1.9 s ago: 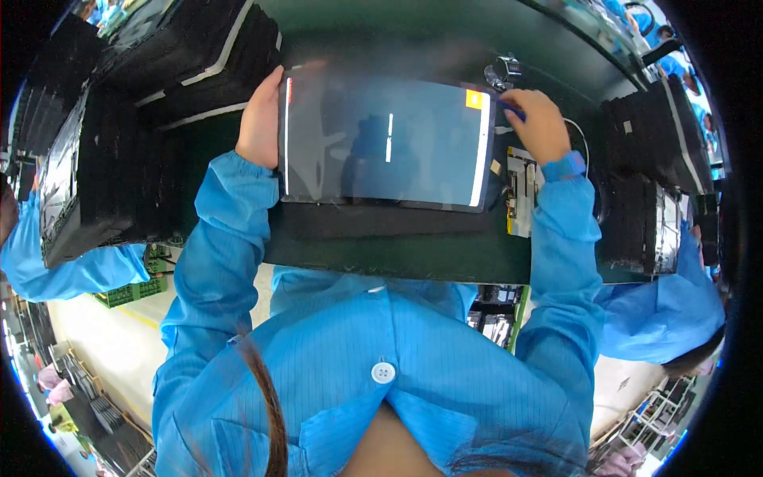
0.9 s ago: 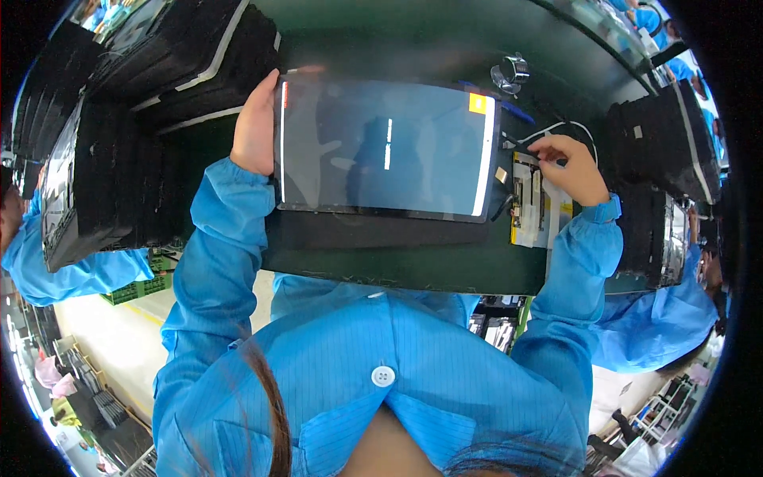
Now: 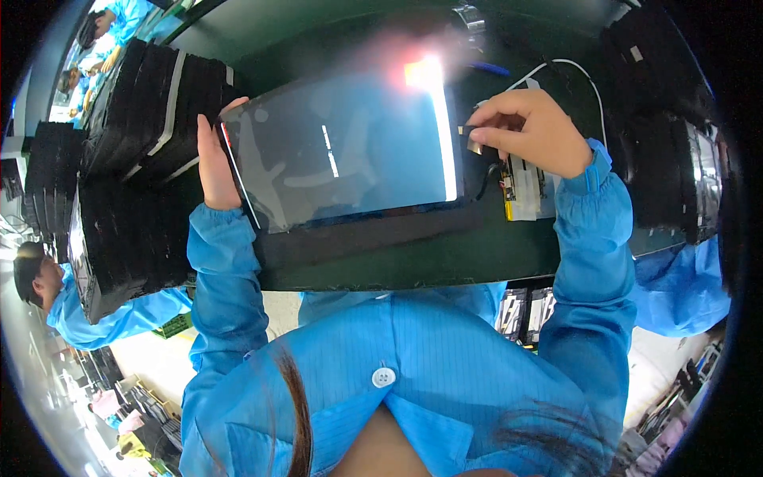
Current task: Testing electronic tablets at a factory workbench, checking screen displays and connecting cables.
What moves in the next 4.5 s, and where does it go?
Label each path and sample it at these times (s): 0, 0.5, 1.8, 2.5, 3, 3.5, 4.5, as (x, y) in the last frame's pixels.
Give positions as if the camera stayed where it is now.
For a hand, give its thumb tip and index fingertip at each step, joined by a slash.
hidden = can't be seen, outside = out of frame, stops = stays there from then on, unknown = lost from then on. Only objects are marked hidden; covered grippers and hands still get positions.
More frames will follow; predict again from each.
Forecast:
black cable with plug: (475, 129) (480, 120) (507, 125) (487, 111) (476, 128) (489, 114) hidden
left hand: (201, 117)/(249, 99) (202, 115)/(254, 96) (218, 110)/(264, 93) (214, 113)/(258, 97) (209, 114)/(253, 98) (212, 113)/(257, 96) (221, 109)/(268, 89)
right hand: (477, 138)/(474, 128) (474, 134)/(469, 125) (500, 130)/(486, 104) (484, 119)/(484, 116) (474, 127)/(470, 131) (491, 120)/(488, 110) (520, 141)/(538, 81)

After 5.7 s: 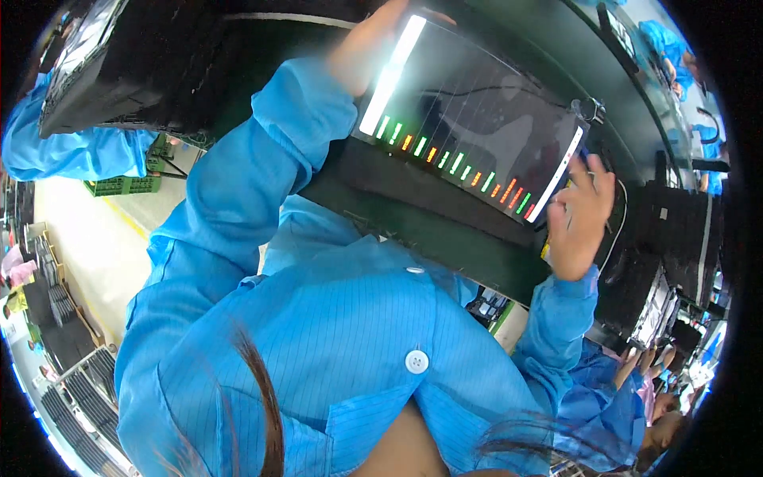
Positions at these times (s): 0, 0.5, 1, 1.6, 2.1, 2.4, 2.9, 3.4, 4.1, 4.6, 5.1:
tablet display assembly: (471, 119) (472, 120) (472, 122) (474, 121) (463, 120) (453, 116) (450, 116) (457, 119) (475, 119) stops
white USB cable: (579, 170) (579, 170) (579, 170) (576, 168) (565, 177) (555, 180) (550, 181) (552, 182) (566, 191) (571, 180) (585, 162)
left hand: outside/(461, 27) outside/(449, 27) outside/(441, 23) outside/(445, 29) outside/(433, 22) outside/(423, 17) outside/(421, 17) outside/(426, 19) (408, 1)/(451, 31) outside/(444, 20) outside/(441, 23)
right hand: (548, 200)/(560, 198) (590, 177)/(587, 172) (596, 169)/(602, 156) (583, 176)/(588, 169) (578, 187)/(577, 173) (567, 187)/(565, 177) (561, 187)/(559, 180) (554, 185)/(553, 177) (550, 189)/(559, 178) (556, 185)/(562, 166) (530, 206)/(600, 144)

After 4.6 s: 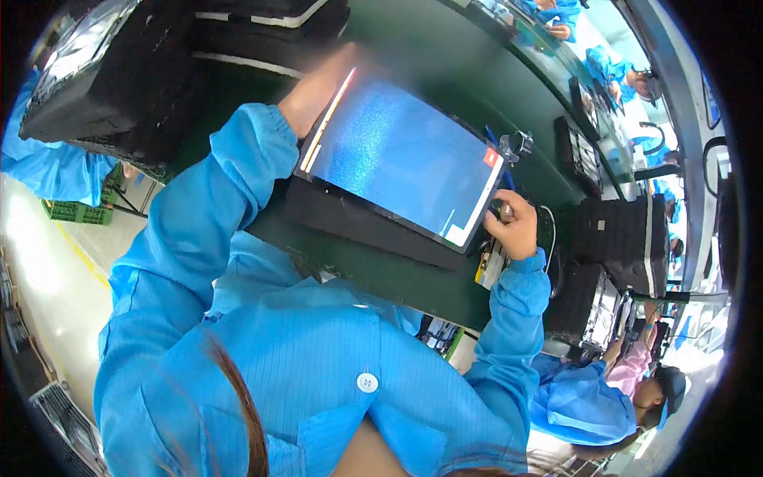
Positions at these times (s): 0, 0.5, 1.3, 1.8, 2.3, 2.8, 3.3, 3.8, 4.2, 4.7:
tablet display assembly: (401, 159) (402, 158) (400, 160) (399, 160) (399, 160) (397, 162) (400, 159) (407, 159) (442, 250) (391, 190)
blue pen: (501, 161) (501, 161) (501, 161) (501, 161) (501, 161) (501, 161) (501, 161) (501, 161) (501, 161) (535, 187)
white USB cable: (501, 209) (516, 192) stops
left hand: (349, 49)/(382, 71) (348, 52)/(380, 74) (343, 50)/(375, 71) (342, 50)/(375, 73) (346, 52)/(382, 77) (347, 49)/(381, 73) (350, 51)/(383, 74) (369, 84)/(379, 68) (365, 292)/(408, 305) (309, 187)/(343, 179)
right hand: (486, 215)/(491, 197) (460, 236)/(523, 171) (523, 228)/(524, 227) (520, 226)/(523, 228) (518, 227)/(520, 228) (479, 250)/(499, 218) (494, 244)/(506, 214) (495, 237)/(510, 206) (507, 161)/(509, 144) (549, 154)/(554, 126)

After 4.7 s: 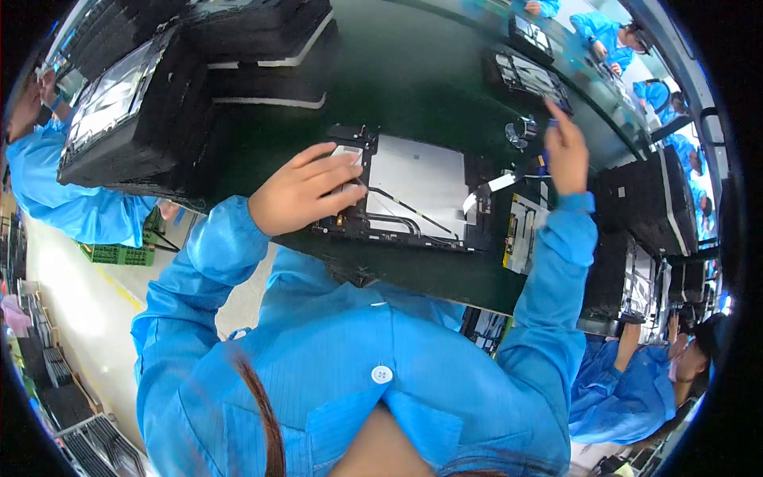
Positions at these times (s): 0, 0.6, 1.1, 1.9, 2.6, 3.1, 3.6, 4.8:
tablet display assembly: (408, 191) (402, 195) (402, 195) (420, 154) (484, 46) (412, 18) stops
tablet display assembly: (113, 95) (113, 95) (113, 95) (113, 95) (113, 95) (113, 95) (113, 95) (345, 199)
blue pen: (542, 165) (527, 226) (521, 228) (568, 213) hidden hidden hidden (570, 204)
black foam sheet: hidden hidden hidden (418, 206) (485, 68) hidden hidden hidden
left hand: (333, 198)/(361, 186) (323, 202)/(315, 190) (329, 205)/(318, 189) (339, 141)/(345, 128) (452, 31)/(442, 33) unknown
right hand: (551, 130)/(549, 102) (507, 203)/(498, 219) (484, 215)/(499, 227) (542, 188)/(547, 187) (546, 147)/(531, 117) (532, 140)/(530, 108) (384, 105)/(373, 62) (482, 224)/(468, 194)

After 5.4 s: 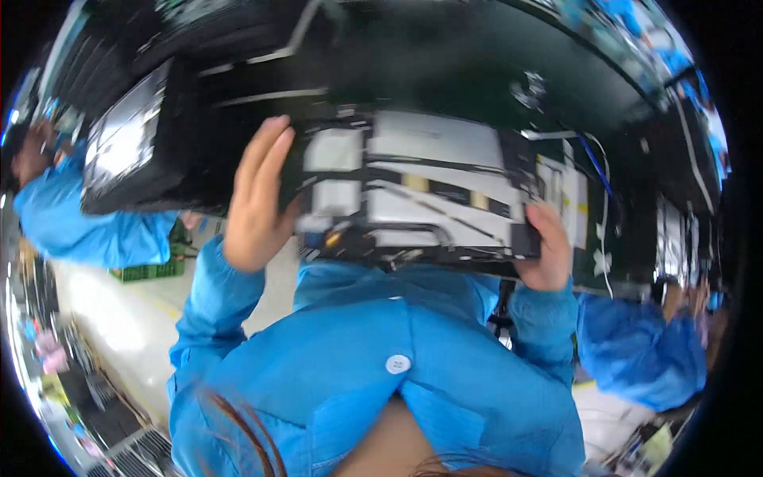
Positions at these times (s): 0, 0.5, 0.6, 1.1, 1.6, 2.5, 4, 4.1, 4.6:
tablet display assembly: (415, 188) (406, 254) (404, 262) (397, 273) (413, 200) (413, 193) (398, 167) stops
black foam sheet: (357, 128) (401, 106) stops
left hand: (304, 177)/(299, 140) (298, 285)/(307, 282) (299, 287)/(312, 287) (308, 297)/(323, 297) (256, 190)/(258, 165) (356, 164)/(352, 158) (550, 203)/(550, 193) (545, 200)/(544, 192) (532, 196)/(533, 191)
right hand: (534, 206)/(516, 190) (467, 262)/(504, 195) (452, 288)/(486, 220) (465, 296)/(459, 259) (550, 204)/(538, 149) (520, 169)/(521, 166) (556, 192)/(554, 187) stops

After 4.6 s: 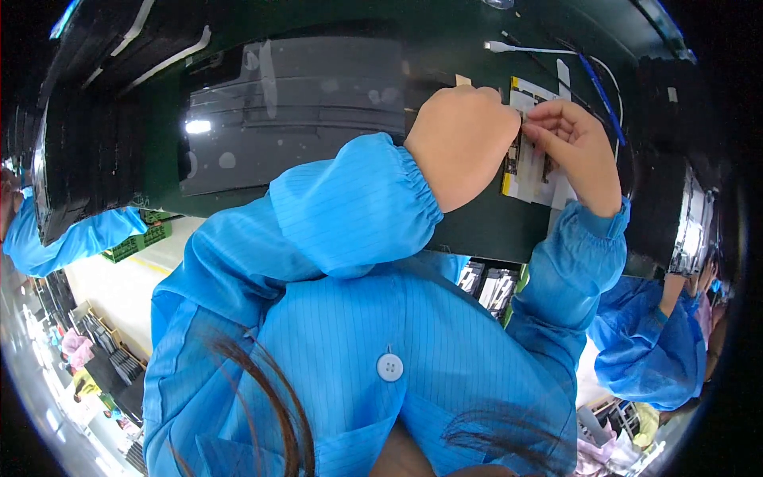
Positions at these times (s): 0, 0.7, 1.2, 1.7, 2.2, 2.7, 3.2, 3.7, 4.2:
tablet display assembly: (292, 110) (292, 110) (292, 110) (319, 113) (303, 97) stops
left hand: (495, 136)/(497, 129) (492, 138)/(495, 133) (494, 146)/(506, 118) (313, 92)/(330, 26) (495, 122)/(501, 89) (479, 111)/(483, 100) (478, 115)/(481, 105) (481, 118)/(485, 108) unknown
right hand: (532, 133)/(529, 118) (523, 137)/(524, 120) (516, 136)/(523, 125) (480, 99)/(472, 67) (538, 112)/(519, 92) (537, 109)/(523, 83) (533, 103)/(520, 84) (532, 105)/(520, 86) (523, 122)/(518, 91)

